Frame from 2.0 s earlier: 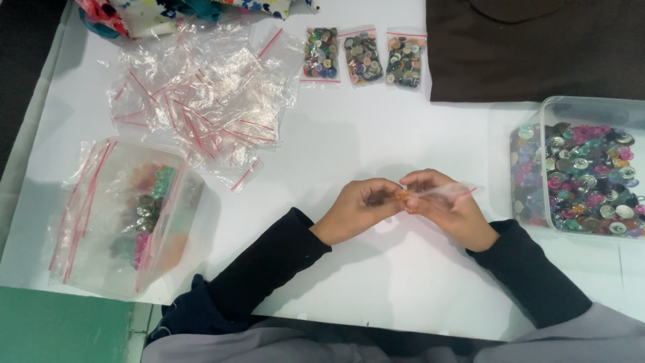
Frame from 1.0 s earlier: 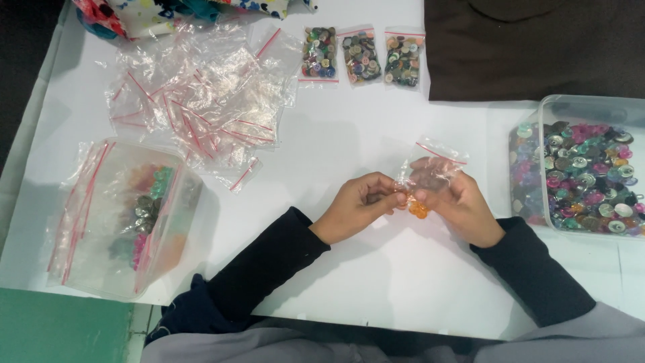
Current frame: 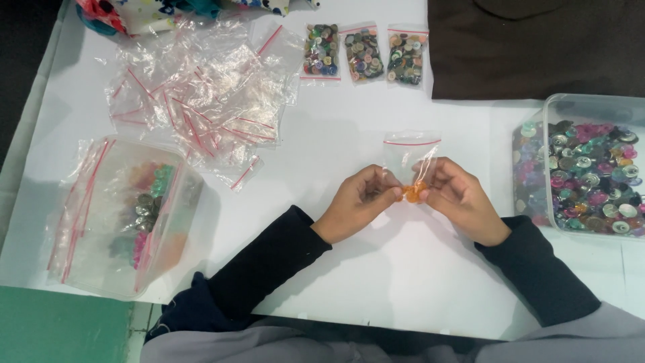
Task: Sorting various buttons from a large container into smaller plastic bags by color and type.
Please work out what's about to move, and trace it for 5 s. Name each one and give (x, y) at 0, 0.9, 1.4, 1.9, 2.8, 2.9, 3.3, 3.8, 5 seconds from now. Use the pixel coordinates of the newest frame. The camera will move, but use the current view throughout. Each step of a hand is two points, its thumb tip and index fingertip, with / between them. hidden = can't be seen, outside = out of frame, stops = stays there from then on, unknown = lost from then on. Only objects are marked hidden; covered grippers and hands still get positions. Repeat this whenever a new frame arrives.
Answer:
small zip bag of orange buttons: (412, 169) (409, 183) (407, 192) (403, 191) (413, 177) (412, 176) (401, 183) (401, 187) (412, 178)
left hand: (401, 191)/(399, 185) (408, 207)/(406, 193) (402, 213)/(403, 193) (399, 209)/(402, 196) (398, 196)/(396, 190) (397, 196)/(395, 187) (406, 212)/(402, 186) (405, 219)/(398, 200) (406, 213)/(400, 196)
right hand: (421, 193)/(416, 171) (416, 201)/(413, 182) (413, 207)/(408, 189) (408, 211)/(404, 188) (419, 189)/(417, 184) (420, 190)/(419, 183) (416, 192)/(413, 190) (410, 201)/(406, 190) (416, 199)/(413, 189)

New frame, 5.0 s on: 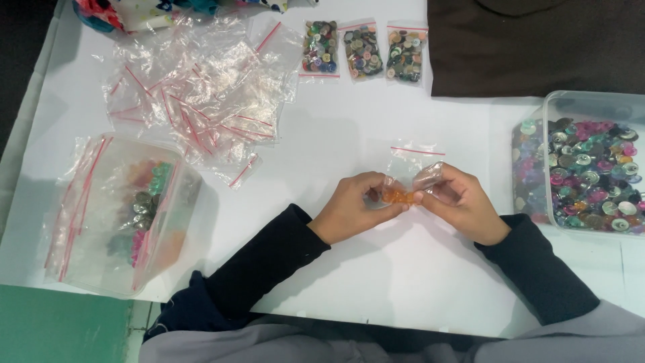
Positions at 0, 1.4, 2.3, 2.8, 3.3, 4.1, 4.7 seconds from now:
small zip bag of orange buttons: (411, 175) (399, 203) (400, 217) (397, 220) (377, 213) (94, 196) (149, 161)
left hand: (405, 210)/(399, 193) (385, 180)/(381, 188) (391, 195)/(385, 200) (387, 199)/(384, 200) (366, 218)/(361, 219) outside (79, 197)/(82, 201)
right hand: (415, 196)/(412, 186) (425, 175)/(419, 187) (410, 184)/(415, 197) (408, 187)/(407, 200) (398, 195)/(393, 201) (29, 214)/(42, 211) (116, 161)/(112, 163)

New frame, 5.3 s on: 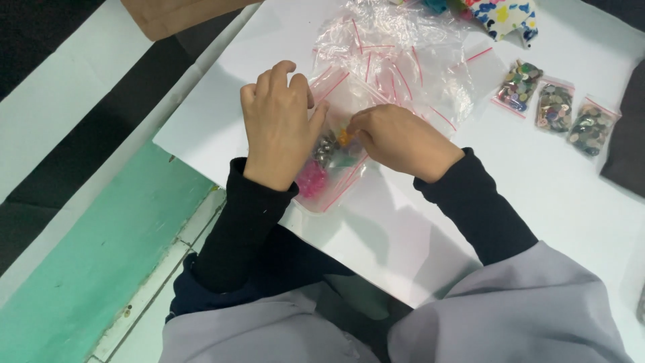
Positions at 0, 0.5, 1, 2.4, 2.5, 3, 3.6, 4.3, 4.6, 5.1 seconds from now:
left hand: (319, 104)/(306, 106) (466, 211)/(461, 197) (560, 234)/(569, 219) outside outside outside outside outside outside outside
right hand: (366, 130)/(350, 141) (475, 153)/(444, 145) (594, 238)/(592, 221) outside outside outside outside outside outside outside

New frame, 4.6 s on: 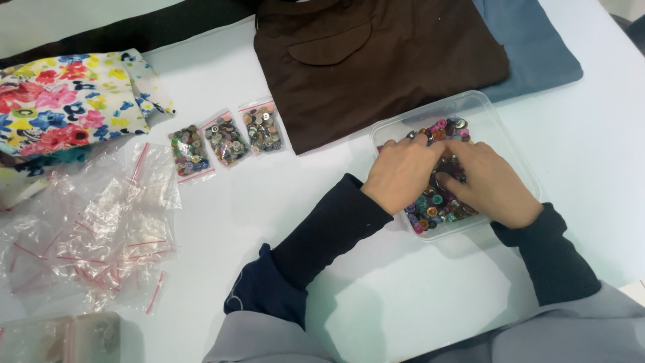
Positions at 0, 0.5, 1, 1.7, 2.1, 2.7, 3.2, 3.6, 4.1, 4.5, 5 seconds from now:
pale green shiny button: hidden hidden hidden (427, 145) (429, 143) (423, 143) (406, 170) (306, 194) (302, 202) stops
pale green shiny button: hidden hidden hidden (439, 151) (438, 153) (444, 153) (450, 170) (379, 186) (309, 202) stops
left hand: (424, 164)/(438, 149) (412, 166)/(425, 161) (421, 157)/(421, 162) (438, 151)/(442, 147) (436, 149)/(441, 148) (432, 144)/(434, 134) (404, 181)/(384, 172) (306, 204)/(300, 196) (301, 208)/(297, 201) (305, 209)/(300, 204) (300, 208)/(296, 207)
right hand: (441, 177)/(439, 150) (443, 181)/(440, 166) (444, 171)/(440, 169) (444, 163)/(446, 155) (440, 166)/(443, 160) (450, 167)/(447, 148) (452, 173)/(458, 166) (330, 276)/(321, 266) (313, 210)/(310, 204) (311, 205)/(310, 200) (307, 210)/(309, 205)

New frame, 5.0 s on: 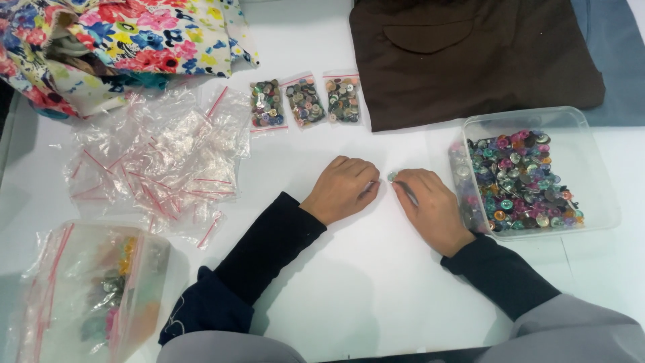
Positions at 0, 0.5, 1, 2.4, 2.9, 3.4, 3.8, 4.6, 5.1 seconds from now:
pale green shiny button: hidden hidden hidden hidden hidden (497, 157) (450, 152) (320, 178) (316, 181)
pale green shiny button: hidden hidden hidden hidden hidden (519, 146) (543, 141) (352, 183) (347, 177)
left hand: (376, 184)/(374, 182) (374, 185)/(373, 181) (376, 187)/(377, 170) (479, 159)/(477, 161) (498, 153)/(506, 139) (504, 164)/(510, 159) (472, 159)/(455, 157) (323, 183)/(316, 177) (319, 184)/(316, 180)
right hand: (391, 186)/(394, 182) (391, 185)/(393, 179) (392, 188)/(397, 174) (503, 171)/(501, 170) (530, 153)/(526, 143) (535, 148)/(531, 137) (560, 146)/(561, 136) (350, 189)/(353, 182) (344, 182)/(347, 180)

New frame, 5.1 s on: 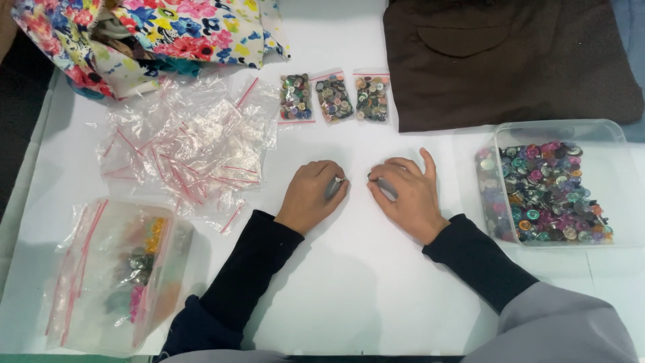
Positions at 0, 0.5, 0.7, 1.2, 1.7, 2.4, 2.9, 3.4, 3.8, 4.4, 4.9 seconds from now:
left hand: (345, 183)/(342, 179) (346, 184)/(343, 172) (346, 185)/(343, 171) (361, 188)/(360, 169) (540, 211)/(547, 186) (516, 184)/(518, 180) (557, 163)/(562, 150) (563, 172)/(583, 153) (568, 169)/(588, 157) (573, 171)/(587, 148) (571, 178)/(584, 165)
right hand: (370, 183)/(373, 181) (370, 185)/(373, 174) (369, 186)/(372, 174) (388, 202)/(392, 189) (523, 221)/(538, 167) (537, 206)/(539, 175) (567, 181)/(562, 161) (571, 180)/(566, 163) (580, 169)/(556, 165) (591, 169)/(565, 154) (577, 182)/(573, 143)

